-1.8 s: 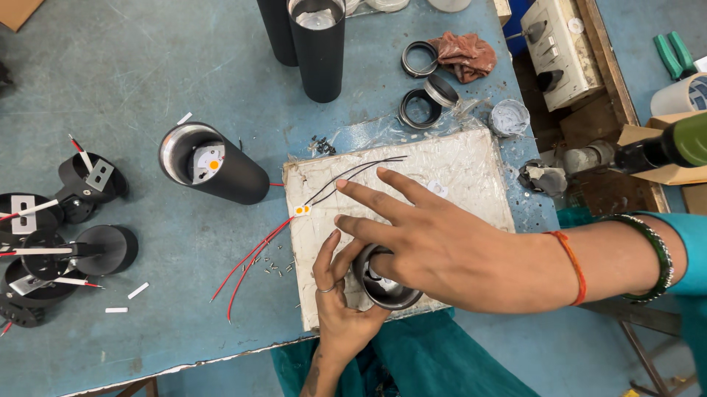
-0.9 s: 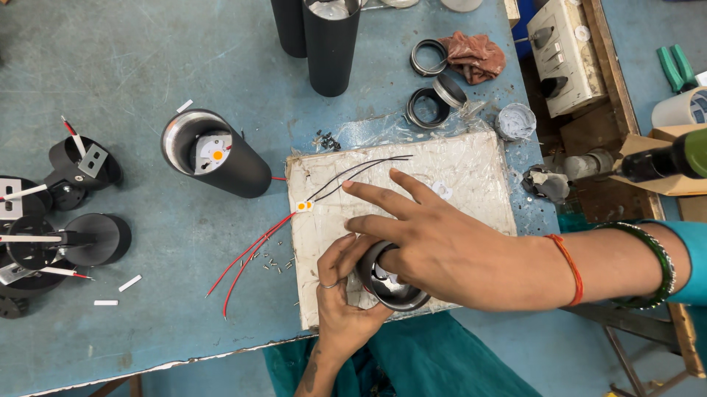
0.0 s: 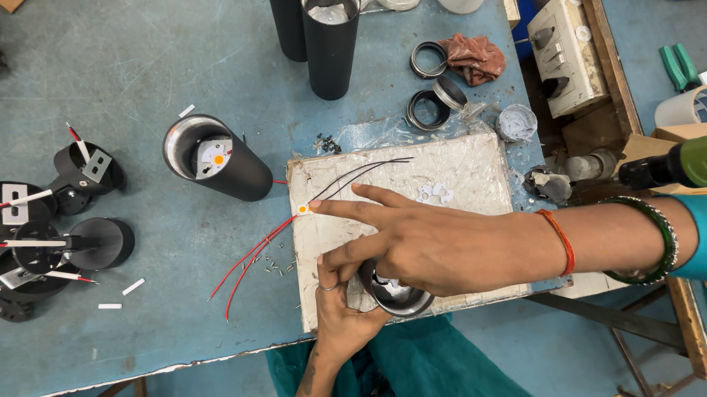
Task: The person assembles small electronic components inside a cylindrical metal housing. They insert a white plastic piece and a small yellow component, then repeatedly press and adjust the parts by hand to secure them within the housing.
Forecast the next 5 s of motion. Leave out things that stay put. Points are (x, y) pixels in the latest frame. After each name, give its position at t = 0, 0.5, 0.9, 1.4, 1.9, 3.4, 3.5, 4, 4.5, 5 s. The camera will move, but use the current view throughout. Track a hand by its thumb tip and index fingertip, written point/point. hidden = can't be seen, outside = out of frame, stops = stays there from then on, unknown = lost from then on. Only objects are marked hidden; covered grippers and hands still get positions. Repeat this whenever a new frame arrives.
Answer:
black cylindrical metal housing: (394, 286) (392, 281) (386, 287) (388, 288) (389, 284) (384, 289) (384, 289) (382, 292) stops
left hand: (399, 295)/(359, 249) (397, 295)/(353, 250) (391, 296)/(348, 253) (391, 297)/(349, 255) (394, 292)/(350, 249) (369, 335)/(374, 315) (369, 336)/(375, 317) (365, 334)/(377, 316) (363, 317)/(365, 312) (368, 322)/(367, 327)
right hand: (402, 284)/(411, 281) (407, 278)/(395, 273) (404, 280)/(399, 274) (399, 289)/(388, 280) (408, 288)/(400, 280) (396, 282)/(367, 266) (398, 281)/(366, 266) (396, 284)/(360, 269) (395, 282)/(357, 267) (396, 287)/(372, 275)

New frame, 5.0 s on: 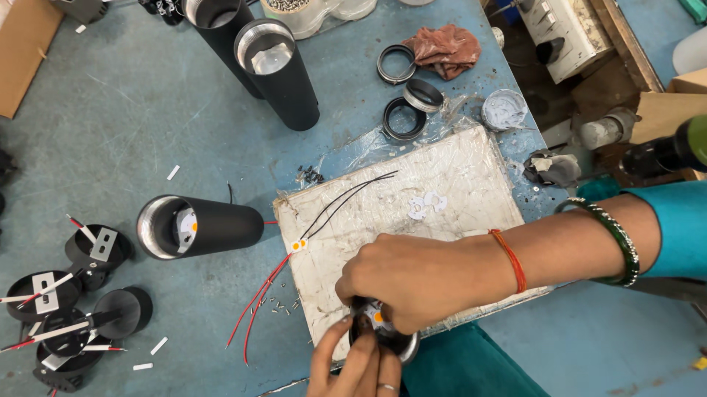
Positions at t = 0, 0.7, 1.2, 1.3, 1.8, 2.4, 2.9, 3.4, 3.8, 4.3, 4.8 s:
black cylindrical metal housing: (383, 325) (376, 334) (373, 340) (373, 340) (380, 334) stops
left hand: (379, 350)/(377, 357) (372, 348)/(373, 359) (368, 350)/(370, 359) (368, 350)/(371, 358) (388, 366)/(384, 355) (388, 371)/(387, 352) (388, 372)/(389, 352) (386, 375)/(389, 354) (375, 360)/(377, 353) (385, 360)/(354, 328) (399, 332)/(353, 295)
right hand: (394, 317)/(370, 307) (392, 320)/(371, 313) (386, 324)/(358, 319) (387, 322)/(361, 319) (391, 316)/(360, 316) (383, 319)/(359, 325) (382, 321)/(358, 326) (381, 320)/(360, 322) (397, 323)/(361, 315) (383, 343)/(350, 300) outside/(377, 362)

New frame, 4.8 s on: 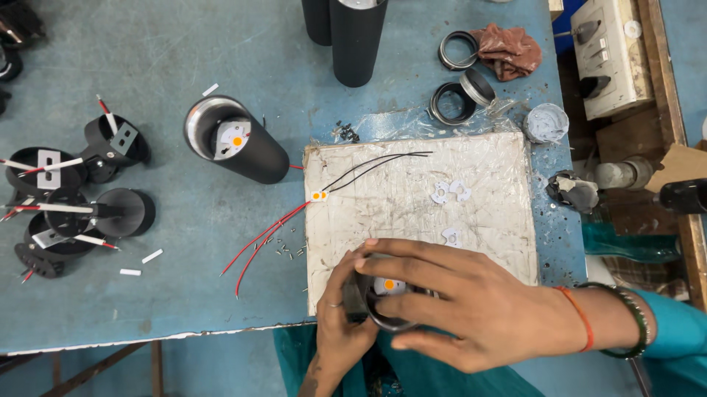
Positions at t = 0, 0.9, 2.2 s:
black cylindrical metal housing: (381, 294) (441, 233) (404, 303)
left hand: (387, 302)/(356, 255) (357, 280)/(354, 256) (396, 309)/(381, 250)
right hand: (399, 345)/(386, 307) (486, 213)/(464, 209) (432, 314)/(407, 302)

